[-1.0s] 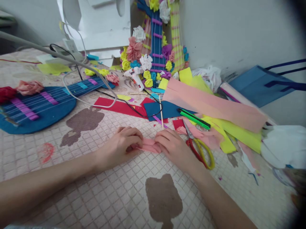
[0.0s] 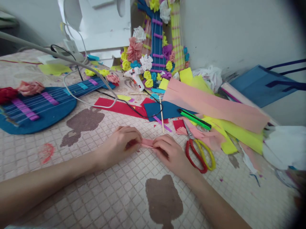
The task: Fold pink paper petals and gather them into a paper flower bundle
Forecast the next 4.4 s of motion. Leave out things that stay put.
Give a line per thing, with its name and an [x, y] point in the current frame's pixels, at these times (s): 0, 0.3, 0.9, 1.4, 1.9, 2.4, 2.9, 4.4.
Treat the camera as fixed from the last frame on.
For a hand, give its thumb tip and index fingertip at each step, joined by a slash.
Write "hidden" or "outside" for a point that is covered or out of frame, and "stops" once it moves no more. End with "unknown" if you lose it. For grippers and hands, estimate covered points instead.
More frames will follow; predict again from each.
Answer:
folded pink paper petals: [147, 143] [148, 143] [147, 142] [147, 142] [147, 140] [154, 140] [154, 140] [152, 144]
left hand: [138, 144]/[140, 145] [139, 139]/[140, 142] [138, 137]/[138, 140] [139, 137]/[139, 139] [142, 140]/[144, 137] [150, 138]/[149, 140] [153, 140]/[151, 142] [148, 140]/[146, 142]
right hand: [155, 149]/[152, 151] [157, 143]/[156, 145] [157, 141]/[157, 144] [157, 140]/[156, 142] [156, 141]/[155, 143] [155, 144]/[155, 140] [155, 142]/[155, 144] [156, 144]/[157, 148]

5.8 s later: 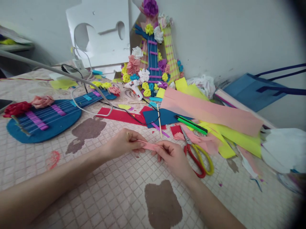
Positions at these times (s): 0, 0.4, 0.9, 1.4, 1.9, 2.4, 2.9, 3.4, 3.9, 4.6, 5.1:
folded pink paper petals: [150, 146] [148, 145] [147, 150] [150, 145] [149, 146] [153, 146] [152, 135] [194, 136] [192, 137] [195, 138] [195, 138]
scissors with red and yellow handles: [194, 151] [194, 151] [194, 151] [194, 151] [194, 151] [194, 151] [194, 151] [193, 152] [211, 147] [195, 151] [200, 154]
left hand: [147, 146]/[148, 146] [142, 142]/[143, 141] [146, 145]/[147, 149] [146, 143]/[145, 147] [146, 150]/[145, 147] [147, 141]/[144, 146] [145, 133]/[139, 138] [186, 134]/[186, 135] [178, 136]/[179, 136] [174, 142]/[177, 143] unknown
right hand: [155, 147]/[152, 151] [157, 147]/[153, 150] [153, 148]/[152, 153] [158, 143]/[158, 148] [156, 146]/[156, 149] [157, 147]/[158, 148] [197, 145]/[198, 147] [193, 155]/[197, 148] [208, 152]/[219, 150] [196, 152]/[204, 153] [171, 146]/[169, 148]

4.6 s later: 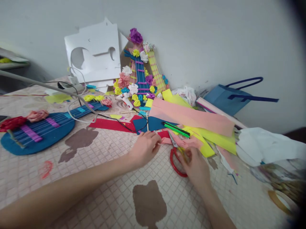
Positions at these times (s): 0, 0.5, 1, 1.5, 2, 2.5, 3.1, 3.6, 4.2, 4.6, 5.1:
folded pink paper petals: [179, 141] [179, 141] [179, 141] [179, 141] [177, 139] [178, 139] [148, 135] [139, 150] [137, 141] [134, 142] [133, 145]
right hand: [179, 154]/[186, 154] [154, 148]/[153, 151] [147, 155]/[147, 157] [160, 147]/[157, 150] [177, 156]/[180, 150] [179, 153]/[181, 148] [176, 145]/[180, 143] [142, 153]/[144, 155] [138, 148]/[140, 149] [132, 148]/[133, 153] [130, 147]/[131, 156]

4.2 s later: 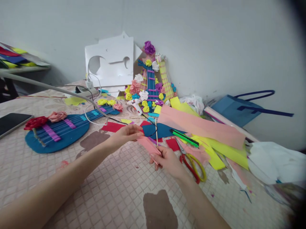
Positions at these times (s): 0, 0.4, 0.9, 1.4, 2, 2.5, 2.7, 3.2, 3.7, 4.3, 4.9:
folded pink paper petals: [149, 147] [147, 149] [146, 151] [148, 149] [143, 150] [152, 156] [153, 157] [148, 151] stops
left hand: [143, 136]/[143, 132] [148, 140]/[156, 143] [151, 145]/[156, 148] [149, 140]/[156, 145] [150, 147]/[154, 151] [157, 168]/[159, 171] [158, 166]/[158, 169] [150, 147]/[146, 152] [151, 148]/[147, 153] [150, 148]/[146, 153] [154, 156]/[147, 157]
right hand: [150, 154]/[151, 156] [145, 154]/[145, 159] [144, 153]/[143, 162] [145, 152]/[144, 158] [155, 146]/[154, 147] [154, 148]/[156, 151] [156, 148]/[157, 151] [157, 144]/[154, 151] [154, 148]/[153, 151] stops

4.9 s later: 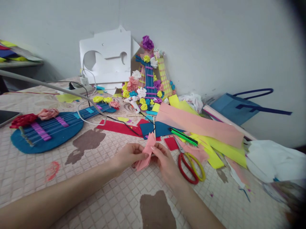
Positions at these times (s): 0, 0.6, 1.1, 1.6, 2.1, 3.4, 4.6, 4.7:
left hand: [151, 155]/[144, 157] [151, 154]/[145, 157] [148, 150]/[147, 153] [151, 151]/[144, 148] [149, 152]/[144, 150] [142, 147]/[138, 149] stops
right hand: [151, 147]/[151, 150] [149, 149]/[148, 150] [151, 149]/[151, 150] [148, 151]/[148, 151] [156, 142]/[150, 143] [147, 150]/[147, 152] stops

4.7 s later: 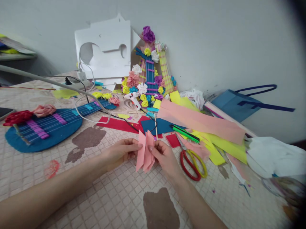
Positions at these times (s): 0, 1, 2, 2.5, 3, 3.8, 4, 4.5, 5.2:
right hand: [150, 146]/[151, 149] [149, 146]/[151, 149] [152, 145]/[150, 150] [151, 148]/[153, 155] [150, 150]/[153, 156] [149, 150]/[149, 155] [148, 151]/[148, 156] [150, 149]/[148, 157] [143, 154]/[142, 157]

